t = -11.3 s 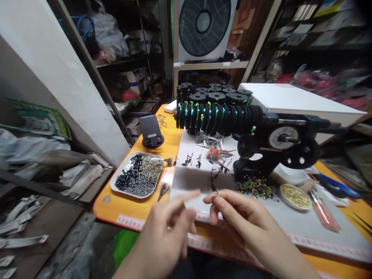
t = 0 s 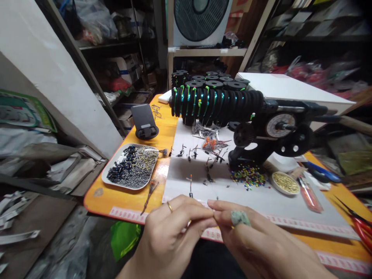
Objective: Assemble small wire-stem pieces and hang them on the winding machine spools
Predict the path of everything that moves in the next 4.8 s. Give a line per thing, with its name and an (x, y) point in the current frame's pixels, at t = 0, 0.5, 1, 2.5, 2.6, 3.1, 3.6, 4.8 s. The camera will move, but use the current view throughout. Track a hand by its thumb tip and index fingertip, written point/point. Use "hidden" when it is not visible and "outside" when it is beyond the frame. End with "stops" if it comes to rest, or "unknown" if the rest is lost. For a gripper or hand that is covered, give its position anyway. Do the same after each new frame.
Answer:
wire-stem piece with black sleeve: (191, 191) (194, 196) (193, 197) (182, 196) (186, 197) (189, 197) (181, 199) (183, 198)
left hand: (210, 218)/(218, 220) (206, 225)/(211, 231) (204, 226)/(202, 238) (190, 226)/(195, 230) (191, 227)/(198, 224) (195, 226)/(200, 238) (193, 227)/(197, 238) (194, 225)/(190, 237)
right hand: (230, 247)/(214, 232) (229, 227)/(221, 215) unknown

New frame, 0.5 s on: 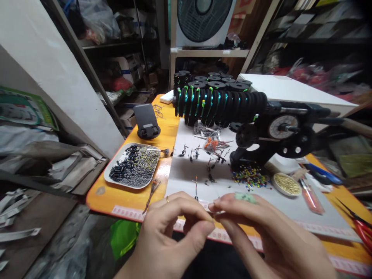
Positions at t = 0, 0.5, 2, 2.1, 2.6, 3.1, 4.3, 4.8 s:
wire-stem piece with black sleeve: (196, 195) (196, 196) (185, 195) (189, 196) (191, 196) (184, 198) (186, 198) (198, 196)
left hand: (209, 224)/(214, 230) (207, 225)/(205, 236) (193, 225)/(198, 229) (194, 226)/(201, 223) (198, 225)/(203, 237) (196, 226)/(200, 237) (197, 224)/(193, 236) (197, 219)/(197, 232)

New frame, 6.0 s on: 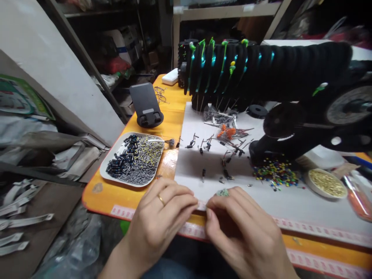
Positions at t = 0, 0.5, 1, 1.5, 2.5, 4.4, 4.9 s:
wire-stem piece with black sleeve: (203, 174) (200, 173) (201, 173) (205, 173) (207, 173) (232, 209) (225, 209)
left hand: (189, 205)/(198, 205) (176, 195)/(179, 199) (176, 195)/(178, 199) (176, 194)/(179, 200) (175, 195)/(178, 199) (272, 251)/(256, 248) (258, 247)/(275, 264)
right hand: (214, 211)/(212, 217) (200, 206)/(200, 210) (201, 207)/(201, 210) (210, 212)/(209, 212) (210, 212)/(210, 214) outside/(339, 270) unknown

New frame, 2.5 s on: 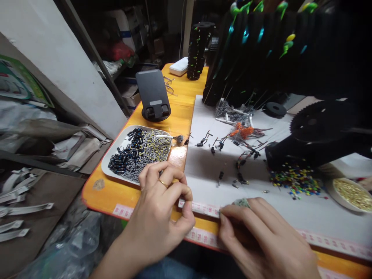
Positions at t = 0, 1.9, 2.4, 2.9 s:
wire-stem piece with black sleeve: (221, 176) (262, 227) (252, 224) (262, 232)
left hand: (184, 198)/(189, 203) outside/(288, 273) (298, 278)/outside outside
right hand: (224, 219)/(223, 222) outside unknown

